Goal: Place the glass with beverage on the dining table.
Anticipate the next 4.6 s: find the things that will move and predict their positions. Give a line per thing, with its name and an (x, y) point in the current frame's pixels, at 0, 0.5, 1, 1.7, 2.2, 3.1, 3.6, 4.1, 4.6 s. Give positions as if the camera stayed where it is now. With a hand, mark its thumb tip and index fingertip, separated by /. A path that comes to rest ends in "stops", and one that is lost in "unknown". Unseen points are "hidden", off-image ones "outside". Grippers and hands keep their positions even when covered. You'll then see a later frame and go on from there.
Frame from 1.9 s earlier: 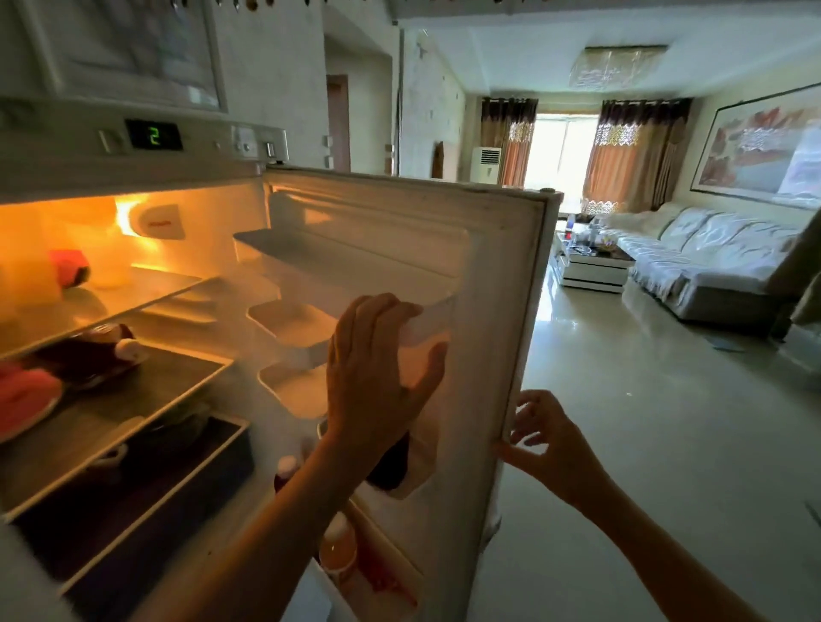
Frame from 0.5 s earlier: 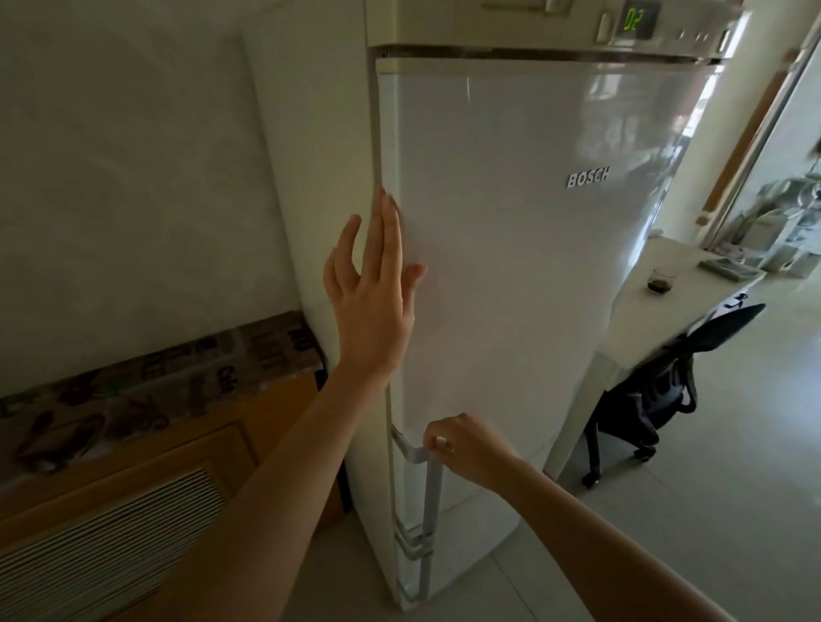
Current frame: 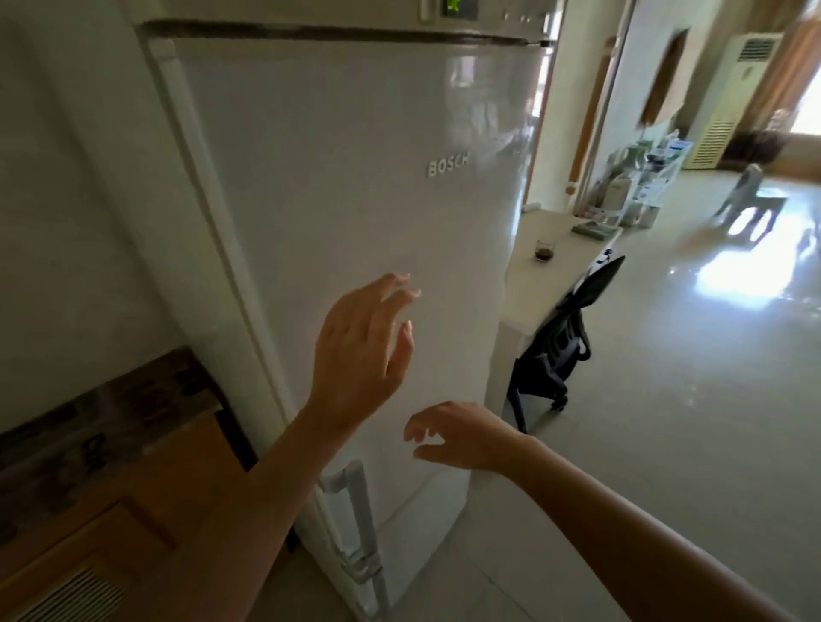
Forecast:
left hand: (407, 315)/(408, 281) (645, 339)/(626, 308) (748, 315)/(723, 302) (705, 249)/(690, 246) (641, 218)/(624, 218) (553, 234)/(539, 237) (559, 248)/(545, 254) (563, 246)/(550, 251) (600, 224)/(576, 243)
right hand: (412, 447)/(403, 434) (752, 401)/(729, 385) outside (793, 251)/(778, 245) (689, 204)/(675, 203) (560, 230)/(543, 228) (558, 248)/(537, 243) (557, 240)/(540, 236) (581, 221)/(559, 217)

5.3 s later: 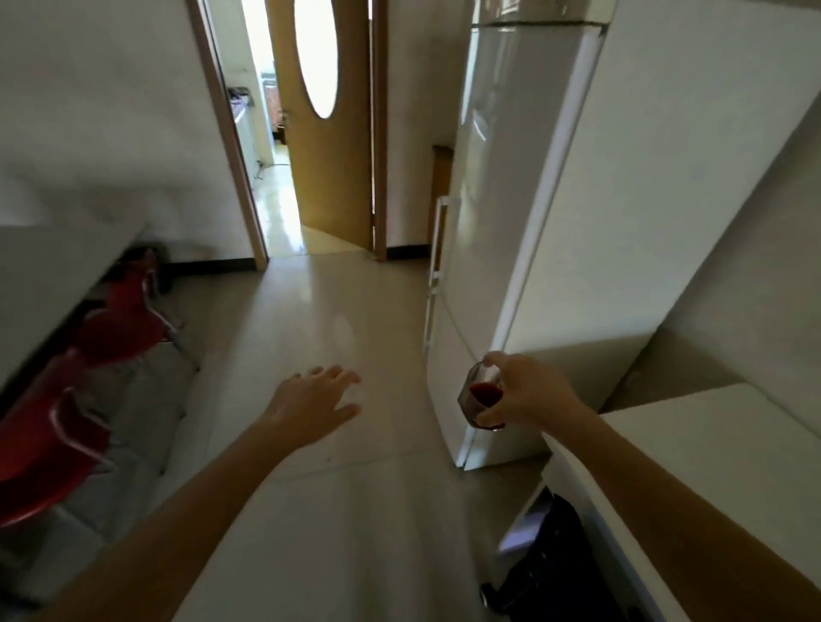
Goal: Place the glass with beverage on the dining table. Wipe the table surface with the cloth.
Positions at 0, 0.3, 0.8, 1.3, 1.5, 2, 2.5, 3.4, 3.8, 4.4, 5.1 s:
small glass with dark red beverage: (482, 396) (330, 365) (161, 318) (35, 292) outside outside outside outside outside hidden hidden
left hand: (366, 401)/(364, 373) (195, 397)/(189, 368) (49, 357)/(26, 342) outside outside outside outside outside outside outside outside
right hand: (472, 421)/(478, 360) (317, 384)/(319, 331) (164, 331)/(150, 304) (37, 302)/(10, 281) outside outside outside outside outside outside unknown

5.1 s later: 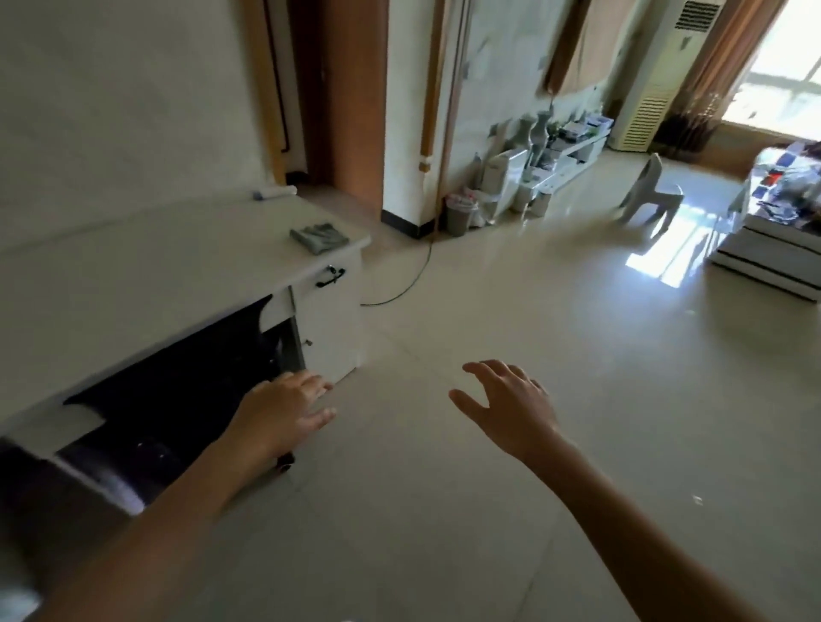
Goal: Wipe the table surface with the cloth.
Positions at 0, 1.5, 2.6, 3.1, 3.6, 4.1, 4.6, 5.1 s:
folded gray-green cloth: (319, 237) (309, 200) (233, 240) (138, 275) (152, 257) (105, 283) (206, 240) (143, 291)
left hand: (339, 404)/(336, 378) (268, 248)/(257, 247) (185, 300)/(166, 293) (112, 318)/(89, 331) (105, 314)/(77, 322) (104, 321)/(87, 335) (112, 321)/(80, 328) (104, 330)/(85, 331)
right hand: (449, 388)/(461, 361) (299, 232)/(300, 221) (225, 272)/(226, 275) (136, 315)/(133, 315) (165, 287)/(158, 279) (110, 324)/(91, 314) (215, 264)/(214, 253) (134, 332)/(124, 326)

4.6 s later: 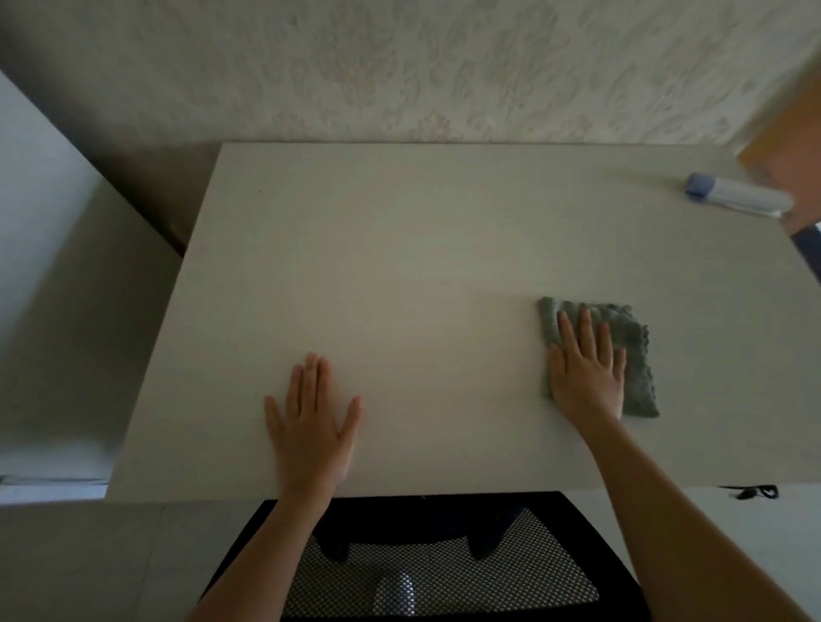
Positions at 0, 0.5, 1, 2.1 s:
folded gray-green cloth: (598, 357) (414, 403) (629, 371) outside
left hand: (354, 398)/(319, 362) (339, 402)/(321, 369) (423, 389)/(391, 365) (703, 367)/(666, 337)
right hand: (557, 347)/(568, 315) (372, 438)/(367, 400) (589, 379)/(581, 344) (763, 380)/(765, 337)

